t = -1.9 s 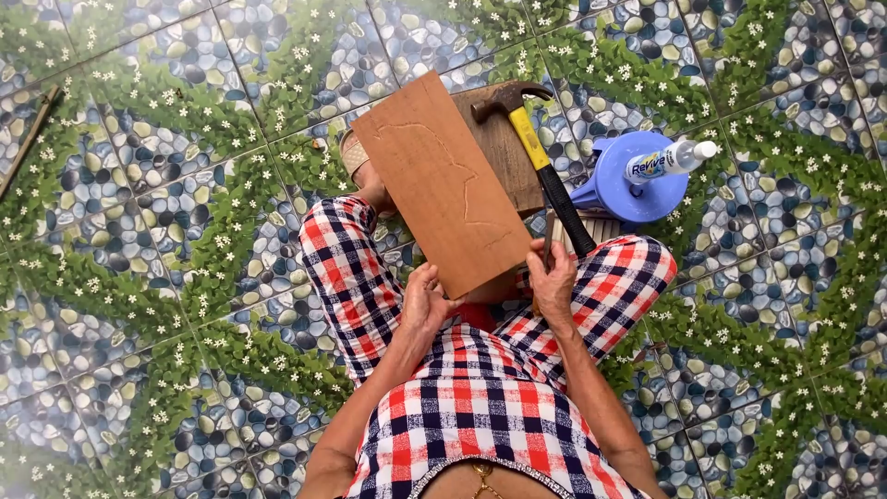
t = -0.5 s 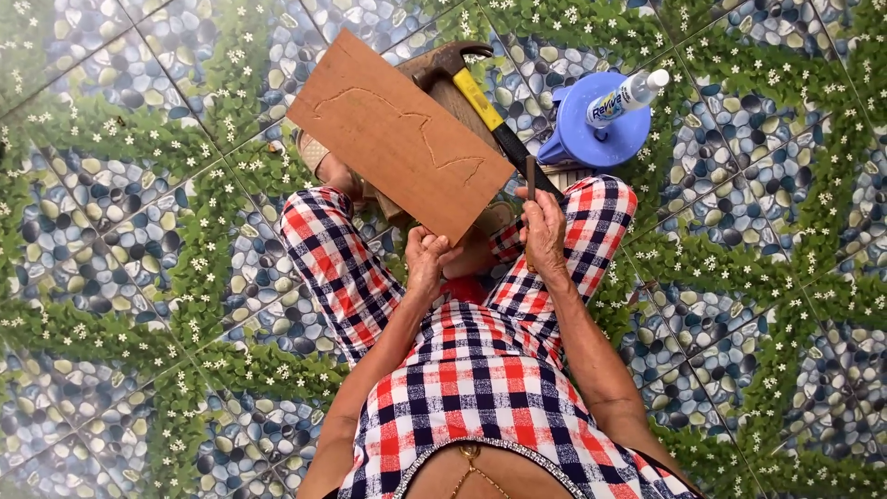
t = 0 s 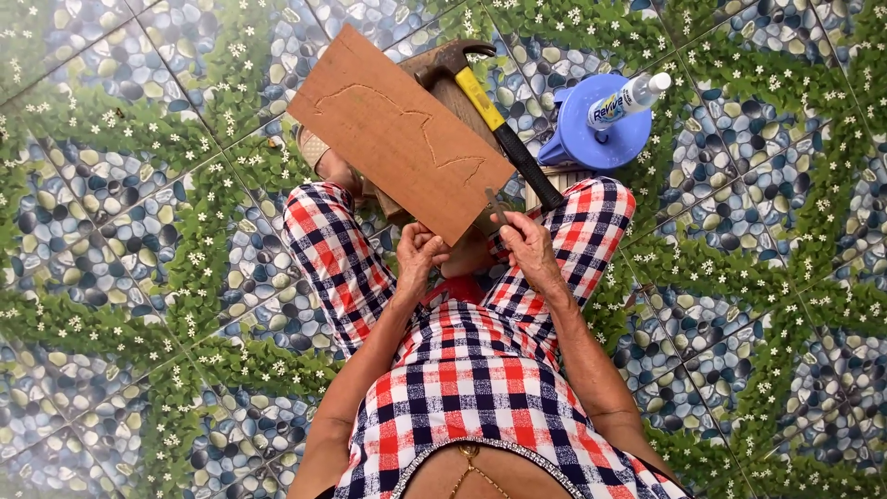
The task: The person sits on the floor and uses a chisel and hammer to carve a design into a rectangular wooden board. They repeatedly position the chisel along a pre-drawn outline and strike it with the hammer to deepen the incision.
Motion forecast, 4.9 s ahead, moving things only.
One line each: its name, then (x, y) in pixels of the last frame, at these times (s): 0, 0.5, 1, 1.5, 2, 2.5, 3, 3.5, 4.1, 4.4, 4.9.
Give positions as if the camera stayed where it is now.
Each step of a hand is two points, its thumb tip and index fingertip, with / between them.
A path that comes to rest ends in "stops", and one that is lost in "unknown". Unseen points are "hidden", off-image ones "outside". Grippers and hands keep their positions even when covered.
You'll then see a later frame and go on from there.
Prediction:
reddish-brown wooden board with carved outline: (401, 134) (401, 134) (401, 134) (401, 134) (401, 134) (401, 134) (401, 134) (391, 139) (391, 141) (378, 167) (381, 190)
chisel with wooden handle: (503, 220) (501, 220) (501, 247) (498, 252) (405, 214) (406, 207) (396, 200) (368, 192) (321, 128) (314, 183) (334, 234)
left hand: (437, 236)/(429, 227) (436, 242)/(430, 238) (487, 291)/(496, 271) (500, 292)/(514, 286) (399, 228)/(387, 212) (398, 215)/(389, 198) (360, 203)/(363, 193) (332, 193)/(332, 181) (278, 127)/(288, 125) (271, 187)/(278, 180) (290, 240)/(302, 231)
right hand: (504, 230)/(495, 218) (502, 229)/(494, 218) (493, 246)/(492, 215) (494, 237)/(485, 215) (510, 224)/(510, 215) (478, 223)/(484, 209) (479, 224)/(482, 213) (463, 219)/(477, 203) (457, 218)/(475, 199) (465, 216)/(477, 186) (478, 222)/(492, 182)

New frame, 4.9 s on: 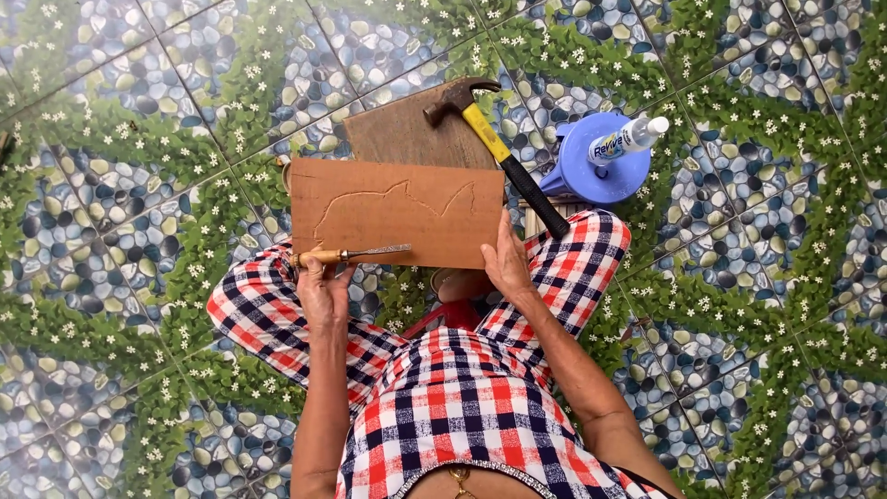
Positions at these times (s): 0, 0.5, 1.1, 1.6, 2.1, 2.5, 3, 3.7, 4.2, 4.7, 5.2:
reddish-brown wooden board with carved outline: (396, 213) (388, 218) (388, 209) (388, 211) (393, 211) (388, 247) (390, 252) (371, 262) (389, 255) (376, 245) (375, 253)
chisel with wooden handle: (346, 254) (378, 298) (358, 279) (310, 270) (302, 238) (301, 295) (328, 245) (293, 218) (328, 212) (378, 205) (390, 200)
left hand: (305, 257)/(316, 249) (342, 296)/(354, 289) (320, 280)/(328, 268) (257, 260)/(271, 253) (271, 213)/(286, 216) (262, 269)/(280, 269) (320, 240)/(322, 233) (250, 218)/(253, 207) (290, 220)/(283, 202) (371, 211)/(354, 193) (387, 202)/(371, 191)
right hand: (487, 248)/(502, 210) (477, 215)/(485, 175) (471, 217)/(478, 179) (473, 218)/(478, 177) (476, 218)/(481, 177) (471, 216)/(473, 181) (467, 225)/(466, 189) (440, 276)/(445, 279) (417, 278)/(408, 284) (410, 262)/(395, 279) (529, 198)/(533, 181)

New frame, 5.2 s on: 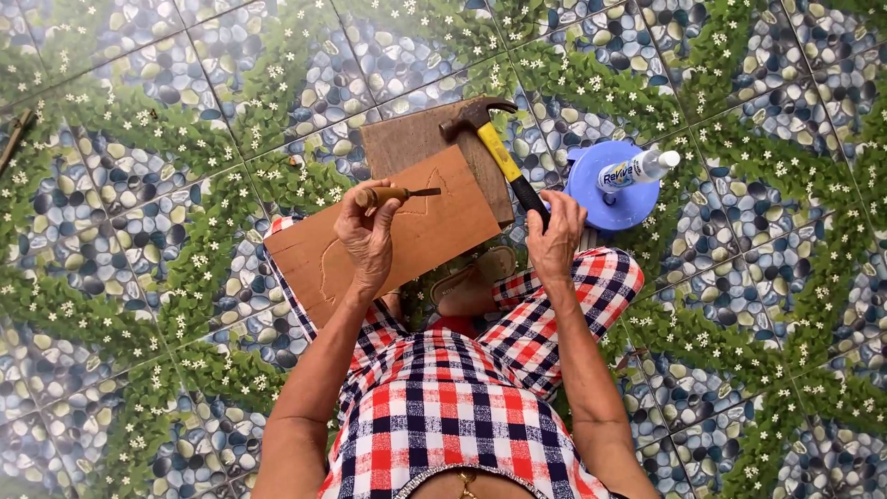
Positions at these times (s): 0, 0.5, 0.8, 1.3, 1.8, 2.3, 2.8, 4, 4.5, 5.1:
chisel with wooden handle: (401, 194) (378, 199) (373, 204) (372, 210) (379, 212) (382, 225) (378, 214) (389, 216) (408, 220) (432, 207)
claw hammer with yellow and black handle: (510, 169) (509, 172) (512, 177) (547, 243) (616, 304) (629, 307) (624, 300) stops
left hand: (398, 195)/(383, 183) (365, 197)/(344, 191) (353, 205)/(337, 196) (350, 213)/(341, 201) (359, 216)/(346, 203) (354, 227)/(350, 210) (346, 208)/(344, 216) (380, 220)/(367, 212) (416, 225)/(400, 211) (448, 209)/(431, 196)
right hand: (535, 207)/(540, 191) (511, 192)/(522, 177) (511, 191)/(521, 186) (528, 254)/(538, 244) (599, 310)/(610, 304) (610, 309)/(618, 307) (606, 302)/(612, 302) stops

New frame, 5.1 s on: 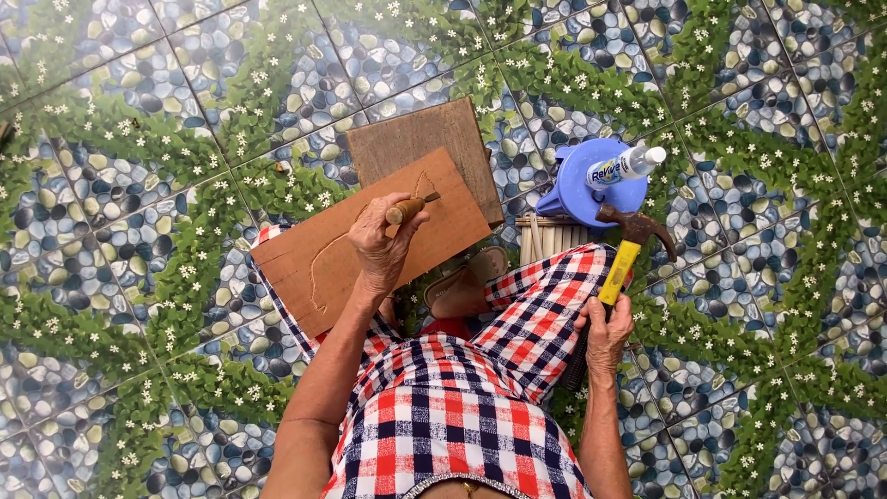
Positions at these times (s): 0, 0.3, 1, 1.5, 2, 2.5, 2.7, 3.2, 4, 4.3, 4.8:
chisel with wooden handle: (413, 207) (418, 202) (426, 193) (425, 193) (427, 193) (427, 189) (428, 192) (433, 192) (422, 190) hidden hidden
claw hammer with yellow and black handle: (610, 292) (608, 294) (608, 293) (608, 294) (609, 295) (576, 286) (555, 276) (529, 266) (519, 264) stops
left hand: (429, 209)/(411, 195) (439, 204)/(419, 193) (451, 193)/(431, 193) (452, 192)/(429, 193) (453, 193)/(430, 193) (450, 190)/(433, 182) (449, 196)/(434, 180) (447, 191)/(441, 190) (435, 190)/(426, 197) (439, 188)/(439, 188) (433, 186)/(432, 186)
right hand: (594, 296)/(599, 294) (594, 296)/(599, 295) (593, 297)/(598, 294) (593, 297)/(597, 294) (594, 298)/(599, 295) (564, 293)/(570, 281) (549, 285)/(561, 260) (524, 278)/(533, 240) (515, 277)/(518, 239) stops

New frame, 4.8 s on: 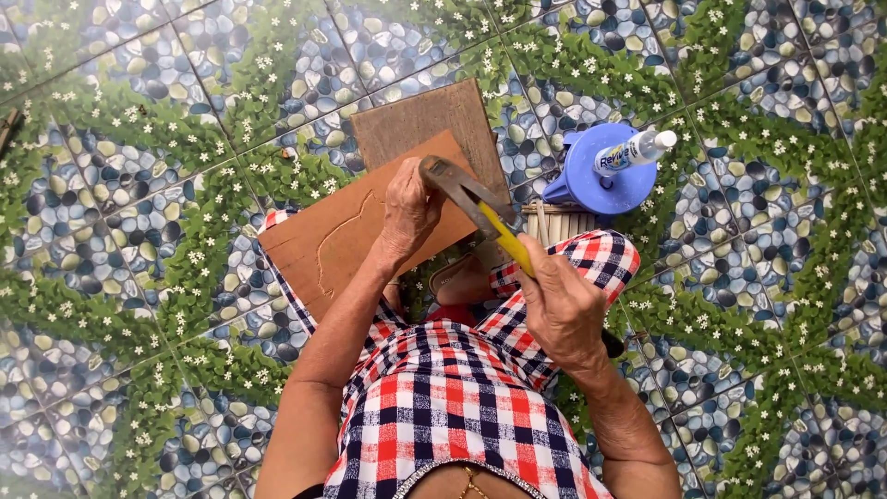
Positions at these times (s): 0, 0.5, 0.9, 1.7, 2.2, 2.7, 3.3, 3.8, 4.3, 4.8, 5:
chisel with wooden handle: hidden hidden (438, 175) (430, 175) (415, 187) (421, 185) (424, 177) (424, 172) (441, 169) (445, 164) (438, 157)
claw hammer with yellow and black handle: (524, 258) (528, 265) (557, 284) (558, 253) (573, 269) (558, 272) (559, 270) (554, 267) (553, 260) (562, 268) (545, 232)
left hand: (441, 178)/(440, 178) (451, 176)/(446, 183) (454, 175)/(448, 178) (450, 172)/(438, 177) (431, 183)/(426, 173) (444, 181)/(438, 172) (443, 175)/(434, 177) (443, 172)/(437, 173) (455, 170)/(445, 167) (462, 176)/(449, 171) (458, 164)/(445, 168)
right hand: (522, 268)/(526, 233) (526, 277)/(530, 246) (544, 278)/(579, 248) (552, 264)/(563, 229) (562, 280)/(574, 248) (551, 284)/(561, 258) (552, 284)/(561, 259) (547, 281)/(558, 255) (544, 269)/(558, 244) (548, 270)/(566, 250) (540, 242)/(548, 215)

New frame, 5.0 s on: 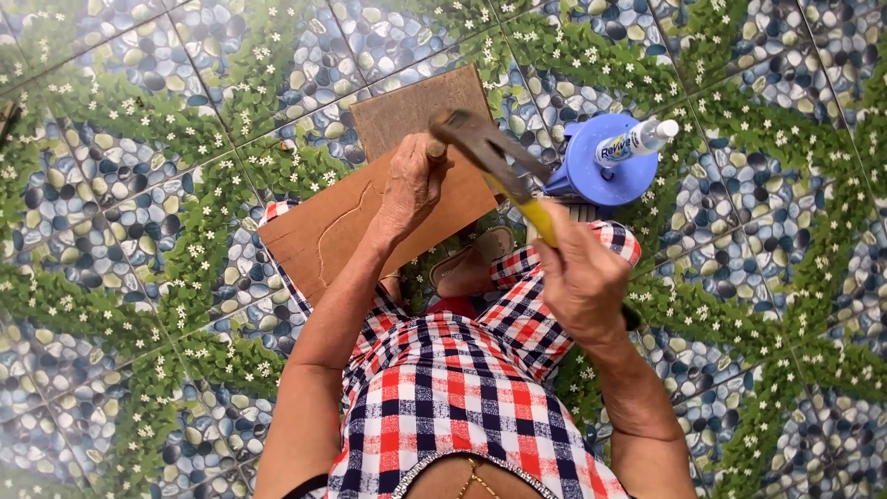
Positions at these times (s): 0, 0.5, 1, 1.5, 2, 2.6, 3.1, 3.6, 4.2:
chisel with wooden handle: (435, 150) (430, 150) (431, 149) (417, 167) (419, 167) (421, 160) hidden hidden (412, 157)
claw hammer with yellow and black handle: (543, 223) (534, 217) (542, 220) (579, 243) (567, 248) (563, 247) (528, 225) (522, 211) (582, 237)
left hand: (456, 156)/(443, 161) (450, 157)/(437, 158) (452, 154)/(441, 153) (435, 163)/(429, 171) (441, 162)/(430, 173) (442, 157)/(433, 157) (460, 160)/(449, 160) (472, 144)/(458, 152) (431, 157)/(423, 160)
right hand: (538, 233)/(546, 206) (528, 228)/(533, 195) (533, 227)/(540, 194) (568, 255)/(577, 224) (565, 259)/(565, 233) (561, 259)/(564, 234) (527, 237)/(534, 208) (523, 222)/(524, 193) (575, 254)/(577, 222)

